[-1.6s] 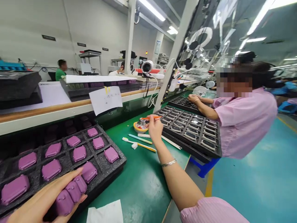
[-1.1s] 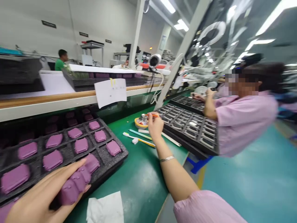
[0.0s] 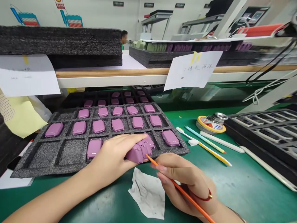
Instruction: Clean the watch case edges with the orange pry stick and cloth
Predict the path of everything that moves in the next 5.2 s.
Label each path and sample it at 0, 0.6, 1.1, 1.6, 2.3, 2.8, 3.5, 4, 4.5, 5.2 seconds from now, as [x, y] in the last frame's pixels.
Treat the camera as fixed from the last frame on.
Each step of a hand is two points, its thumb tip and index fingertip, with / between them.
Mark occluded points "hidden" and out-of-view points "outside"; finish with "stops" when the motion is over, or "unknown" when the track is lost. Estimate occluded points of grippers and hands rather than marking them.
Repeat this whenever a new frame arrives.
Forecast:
orange pry stick: [180, 189] [178, 183] [175, 183] [173, 184] [178, 179] [177, 184] [236, 136] [196, 163] stops
small folded white cloth: [193, 142] [193, 142] [193, 142] [193, 142] [193, 142] [193, 142] [193, 142] [193, 139] [180, 141] [145, 146]
left hand: [139, 155]/[148, 137] [139, 154]/[147, 139] [139, 155]/[146, 137] [139, 154]/[147, 139] [139, 154]/[146, 140] [138, 153]/[147, 142] [140, 157]/[146, 141] [143, 158]/[147, 139] [142, 156]/[146, 139] [146, 158]/[147, 141]
right hand: [161, 170]/[159, 175] [157, 164]/[155, 171] [161, 165]/[158, 171] [162, 168]/[157, 173] [160, 167]/[159, 170] [160, 168]/[158, 171] [209, 136]/[209, 150] [195, 137]/[192, 138] unknown

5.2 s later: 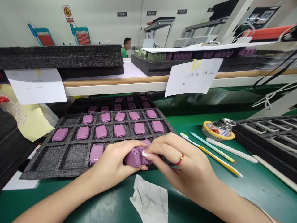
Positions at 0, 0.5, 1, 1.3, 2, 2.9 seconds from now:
stack of purple watch cases: [138, 157] [138, 155] [140, 163] [139, 163] [135, 157] [126, 142]
small folded white cloth: [145, 153] [146, 149] [166, 154] [180, 158] [223, 170] [223, 170]
left hand: [148, 165]/[149, 147] [148, 165]/[148, 146] [144, 171]/[152, 152] [144, 169]/[151, 152] [145, 165]/[148, 145] [140, 149]/[134, 131]
right hand: [151, 151]/[149, 155] [153, 147]/[150, 154] [197, 140]/[201, 145] [178, 137]/[168, 128] [146, 139]/[120, 130] [165, 118]/[160, 107]

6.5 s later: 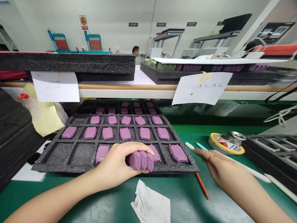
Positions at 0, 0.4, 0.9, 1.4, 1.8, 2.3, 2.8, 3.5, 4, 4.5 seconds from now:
stack of purple watch cases: [141, 161] [142, 164] [145, 160] [147, 154] [146, 155] [143, 158] [142, 156] stops
orange pry stick: [202, 185] [202, 185] [202, 185] [202, 185] [202, 185] [202, 185] [202, 185] outside [282, 120] [291, 127]
left hand: [144, 169]/[155, 156] [149, 171]/[157, 157] [152, 176]/[156, 145] [150, 165]/[153, 144] [155, 184]/[150, 145] [157, 182]/[148, 148] [156, 179]/[149, 136] [156, 167]/[146, 143] stops

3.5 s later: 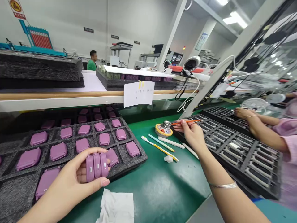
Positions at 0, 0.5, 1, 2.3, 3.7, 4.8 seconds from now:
orange pry stick: [187, 122] [177, 113] [178, 117] [83, 177] [103, 174] [105, 185]
left hand: [110, 174]/[103, 152] [111, 174]/[104, 151] [111, 174]/[105, 151] [111, 182]/[108, 158] [112, 181]/[109, 157] [110, 181]/[109, 156]
right hand: [179, 119]/[175, 123] [174, 117]/[173, 117] [167, 114]/[166, 118] [100, 171]/[99, 181] [99, 172]/[98, 182] [102, 175]/[99, 190]

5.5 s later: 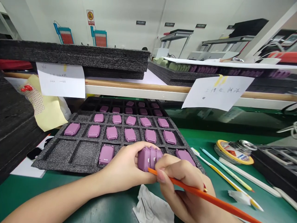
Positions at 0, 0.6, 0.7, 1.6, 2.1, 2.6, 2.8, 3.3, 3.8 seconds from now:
orange pry stick: [203, 195] [203, 195] [206, 196] [217, 198] [220, 199] stops
small folded white cloth: [239, 197] [239, 197] [239, 197] [239, 197] [243, 191] [167, 173] [153, 177] stops
left hand: [161, 181]/[160, 154] [163, 181]/[160, 153] [164, 182]/[160, 153] [166, 178]/[159, 150] [167, 180]/[160, 151] [168, 183]/[159, 153] [163, 181]/[159, 153] [161, 178]/[160, 156] [161, 181]/[160, 157]

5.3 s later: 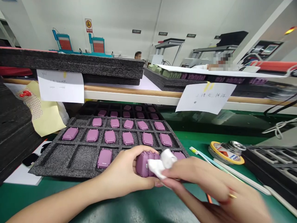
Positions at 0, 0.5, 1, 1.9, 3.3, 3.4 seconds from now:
stack of purple watch cases: [147, 164] [149, 163] [149, 162] [152, 171] [151, 177] [151, 177]
large smudged white cloth: hidden [167, 153] [165, 212] stops
left hand: [161, 187]/[158, 157] [164, 186]/[155, 154] [164, 187]/[152, 149] [160, 179]/[156, 157] [161, 184]/[167, 167] [161, 183]/[167, 166]

